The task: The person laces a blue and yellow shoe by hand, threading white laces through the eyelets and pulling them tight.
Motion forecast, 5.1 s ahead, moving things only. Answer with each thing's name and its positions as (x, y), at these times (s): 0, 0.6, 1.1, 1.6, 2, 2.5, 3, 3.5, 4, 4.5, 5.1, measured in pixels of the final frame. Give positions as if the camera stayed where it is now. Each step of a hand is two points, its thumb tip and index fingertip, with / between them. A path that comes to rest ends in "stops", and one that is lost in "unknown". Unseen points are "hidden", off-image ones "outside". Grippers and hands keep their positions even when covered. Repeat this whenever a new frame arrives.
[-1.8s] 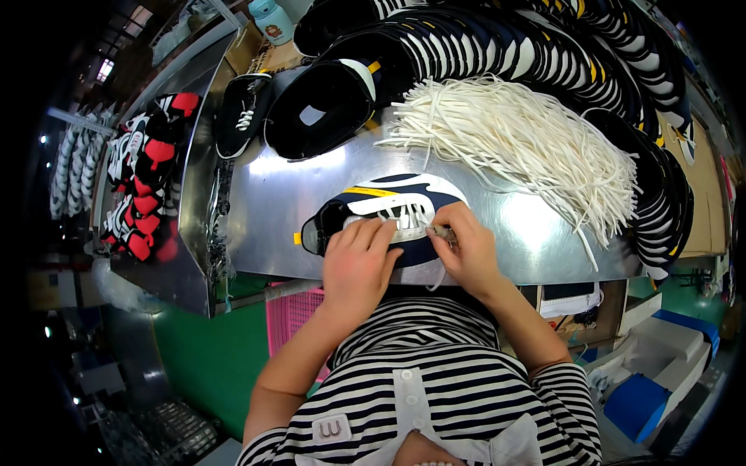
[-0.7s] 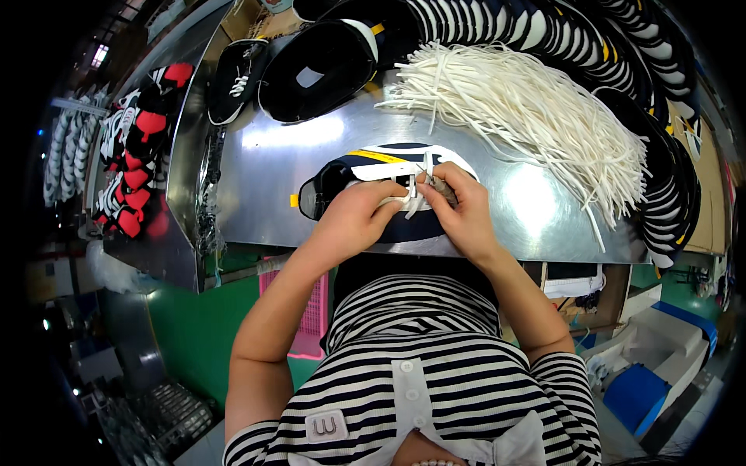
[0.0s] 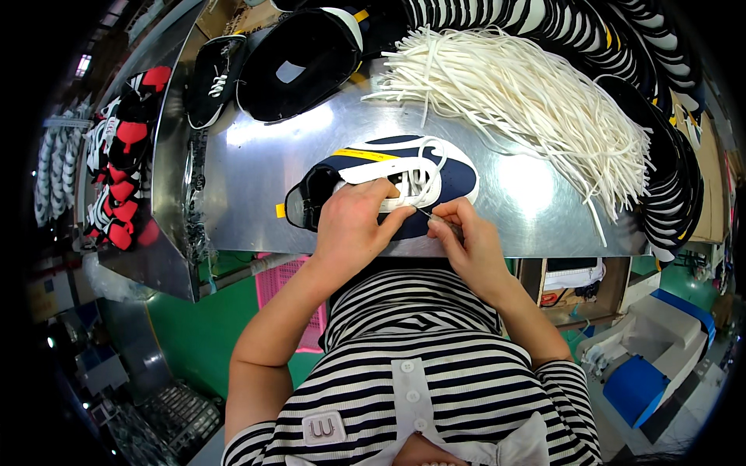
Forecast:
navy, white and yellow shoe upper: (382, 184) (373, 190) (368, 212) (375, 213) (372, 222) (364, 219) (364, 220) (372, 224) (375, 221) (384, 211) (379, 207)
white shoelace: (417, 183) (408, 197) (390, 233) (402, 227) (394, 230) (398, 229) (398, 232) (399, 230) (398, 225) (393, 218) (403, 207)
lacing awl with wrapped handle: (445, 224) hidden hidden hidden (435, 204) (412, 192) (421, 217) (433, 207) (446, 197) (434, 219) (422, 240)
left hand: (407, 213)/(391, 199) (399, 228)/(391, 218) (383, 241)/(383, 236) (393, 251)/(389, 243) (375, 223)/(359, 183) (389, 213)/(361, 179) (382, 221)/(362, 186) (373, 225)/(361, 183) (381, 238)/(375, 191) (376, 194)/(373, 171) (375, 252)/(366, 228)
right hand: (432, 224)/(436, 217) (407, 218)/(420, 206) (409, 229)/(400, 213) (524, 78)/(519, 57) (411, 225)/(410, 211) (388, 198)/(390, 184) (410, 224)/(414, 212) (416, 221)/(420, 210) (420, 201)/(420, 185) (390, 280)/(382, 280) (403, 244)/(407, 237)

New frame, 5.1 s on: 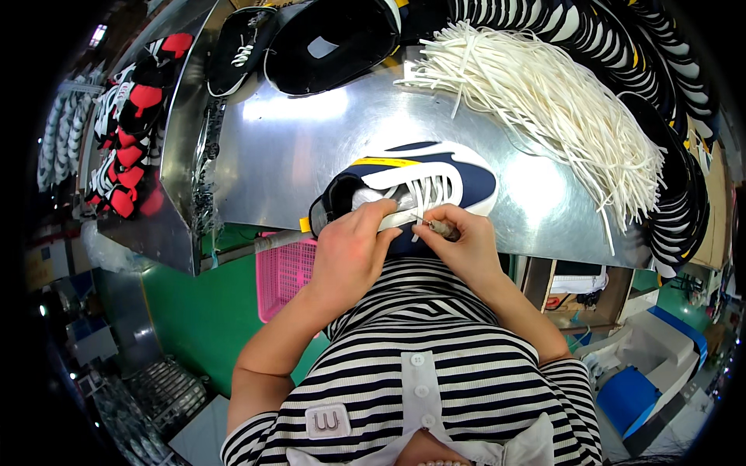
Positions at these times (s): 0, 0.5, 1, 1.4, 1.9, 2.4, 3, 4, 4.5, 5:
navy, white and yellow shoe upper: (404, 190) (398, 190) (398, 188) (392, 186) (396, 186) (398, 185) (392, 214) (402, 212) (410, 205) (424, 196)
white shoelace: (427, 193) (413, 188) (424, 191) (412, 184) (416, 186) (417, 188) (428, 226) (433, 216) (435, 216) hidden
lacing awl with wrapped handle: (441, 228) (438, 201) (442, 229) (424, 220) (435, 222) (434, 225) (444, 183) (439, 187) (462, 205) hidden
left hand: (395, 235)/(389, 210) (409, 222)/(395, 206) (408, 226)/(401, 210) (397, 223)/(393, 204) (403, 222)/(395, 204) (403, 228)/(400, 210) (411, 264)/(403, 253) (408, 204)/(399, 207) (409, 190)/(401, 191) (359, 198)/(360, 177)
right hand: (421, 231)/(426, 224) (417, 203)/(423, 191) (430, 233)/(439, 225) (415, 225)/(428, 220) (422, 226)/(432, 219) (421, 231)/(432, 224) (428, 187)/(433, 171) (430, 197)/(434, 189) (442, 214)/(445, 207) (410, 227)/(417, 219)

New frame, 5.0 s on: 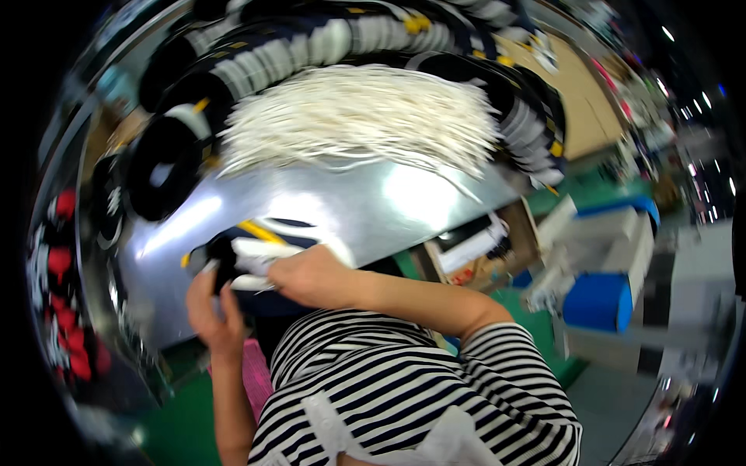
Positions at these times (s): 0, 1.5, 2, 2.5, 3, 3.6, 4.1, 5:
navy, white and yellow shoe upper: (266, 262) (160, 279) (82, 218) (101, 207) stops
white shoelace: hidden (186, 281) (132, 239) (103, 209) stops
lacing awl with wrapped handle: hidden (255, 277) (298, 197) (326, 201) stops
red-handled thread snips: hidden hidden hidden (454, 278) (464, 279) (480, 281) (396, 260) (473, 265)
left hand: (225, 288)/(215, 272) (174, 304)/(169, 283) (115, 210)/(107, 190) (273, 289)/(285, 292) (300, 305)/(312, 313) (326, 316)/(327, 313) (289, 305)/(292, 296) (304, 300)/(308, 294)
right hand: (279, 291)/(279, 282) (262, 289)/(252, 278) (335, 215)/(321, 194) (461, 277)/(454, 271) (454, 275)/(452, 271) (483, 277)/(481, 276) (410, 275)/(393, 252) (488, 265)/(479, 262)

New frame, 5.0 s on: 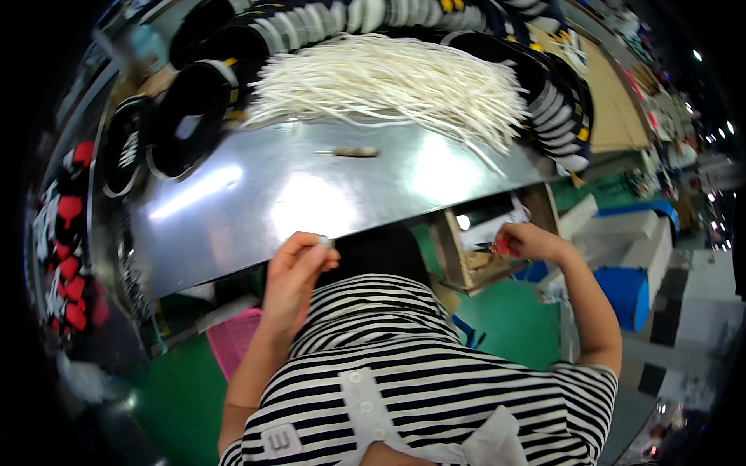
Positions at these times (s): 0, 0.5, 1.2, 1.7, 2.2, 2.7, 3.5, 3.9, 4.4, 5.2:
red-handled thread snips: (495, 247) (395, 245) (364, 267) (363, 268) (361, 269) (359, 272) (363, 274) (364, 270) (368, 280) (370, 275)
left hand: (320, 248)/(325, 243) (329, 274)/(332, 267) (333, 286)/(335, 271) (334, 286)/(338, 272) stops
right hand: (510, 249)/(501, 245) (393, 264)/(378, 232) (361, 285)/(353, 248) (362, 283)/(353, 251) (360, 284)/(353, 251) (357, 289)/(350, 256) (357, 289)/(351, 256) (360, 288)/(353, 252) (361, 295)/(358, 264) (364, 295)/(360, 259)

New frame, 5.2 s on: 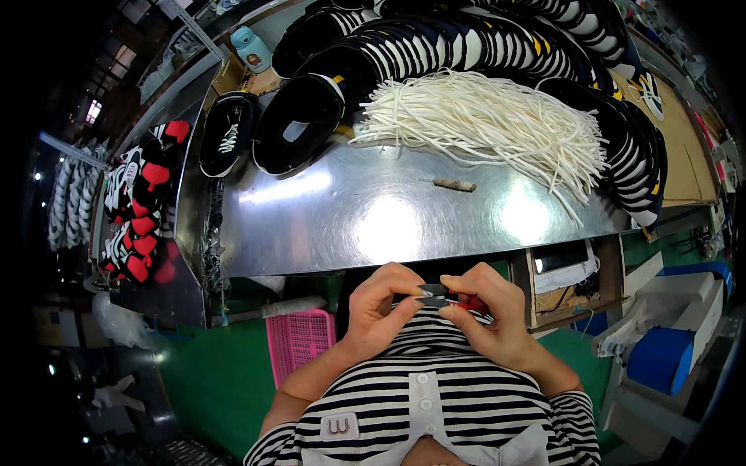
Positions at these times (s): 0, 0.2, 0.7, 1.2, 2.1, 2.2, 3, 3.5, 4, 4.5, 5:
navy, white and yellow shoe upper: (298, 125) (298, 125) (298, 125) (298, 125) (298, 125) (298, 125) (298, 125) (298, 125) (298, 125) (298, 125) (274, 125)
red-handled thread snips: (451, 297) (450, 292) (449, 291) (446, 297) (448, 304) (448, 304) (450, 306) (472, 290) (549, 282) (551, 306) hidden
left hand: (418, 303)/(422, 294) (419, 300)/(422, 292) (419, 298)/(420, 290) (421, 306)/(425, 295) (421, 312)/(425, 301) (421, 312)/(425, 301) (424, 316)/(428, 307) (417, 301)/(418, 296) (393, 271)/(411, 267) (366, 224)/(368, 216) (254, 155)/(249, 154)
right hand: (442, 313)/(446, 281) (441, 310)/(443, 277) (440, 306)/(443, 274) (437, 312)/(439, 281) (437, 315)/(439, 285) (437, 315)/(438, 284) (435, 319)/(437, 288) (458, 302)/(461, 273) (541, 289)/(547, 278) (550, 313)/(554, 298) (453, 194)/(449, 182)

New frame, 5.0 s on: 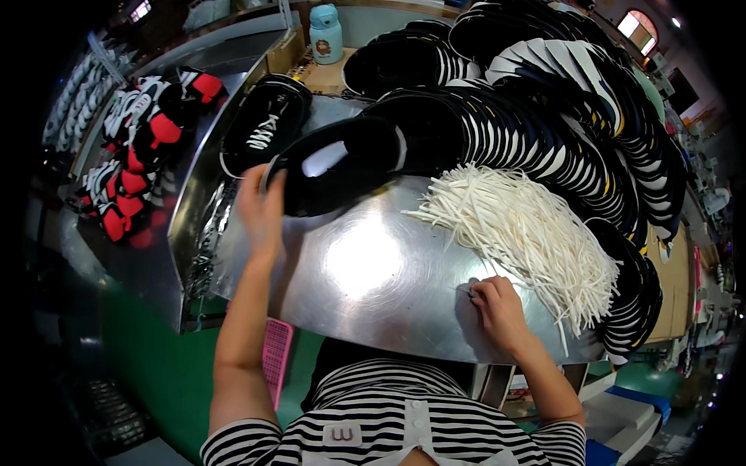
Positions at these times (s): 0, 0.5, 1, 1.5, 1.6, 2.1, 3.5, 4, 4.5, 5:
navy, white and yellow shoe upper: (335, 165) (323, 243) (357, 263) (332, 305) (333, 310) (359, 303) (359, 287) (362, 289) (318, 223) (385, 278)
white shoelace: hidden hidden hidden (410, 327) (400, 337) (381, 312) (384, 322) (395, 302) (317, 277) (419, 280)
lacing awl with wrapped handle: (476, 295) hidden hidden hidden (424, 303) (411, 312) (452, 280) (423, 301) (434, 306) (447, 310)
left hand: (291, 179)/(285, 173) (373, 290)/(372, 263) (378, 259)/(356, 244) (355, 293)/(344, 292) (362, 275)/(356, 307) (369, 296)/(378, 302) (363, 286)/(370, 290) (371, 313)/(369, 301) (270, 249)/(265, 225) (396, 308)/(403, 299)
right hand: (477, 298)/(478, 287) (446, 214)/(438, 202) (452, 184)/(458, 190) (409, 298)/(406, 289) (396, 292)/(395, 290) (384, 303)/(396, 291) (424, 298)/(439, 262) (398, 299)/(406, 293) (445, 395)/(449, 391) (410, 302)/(413, 297)

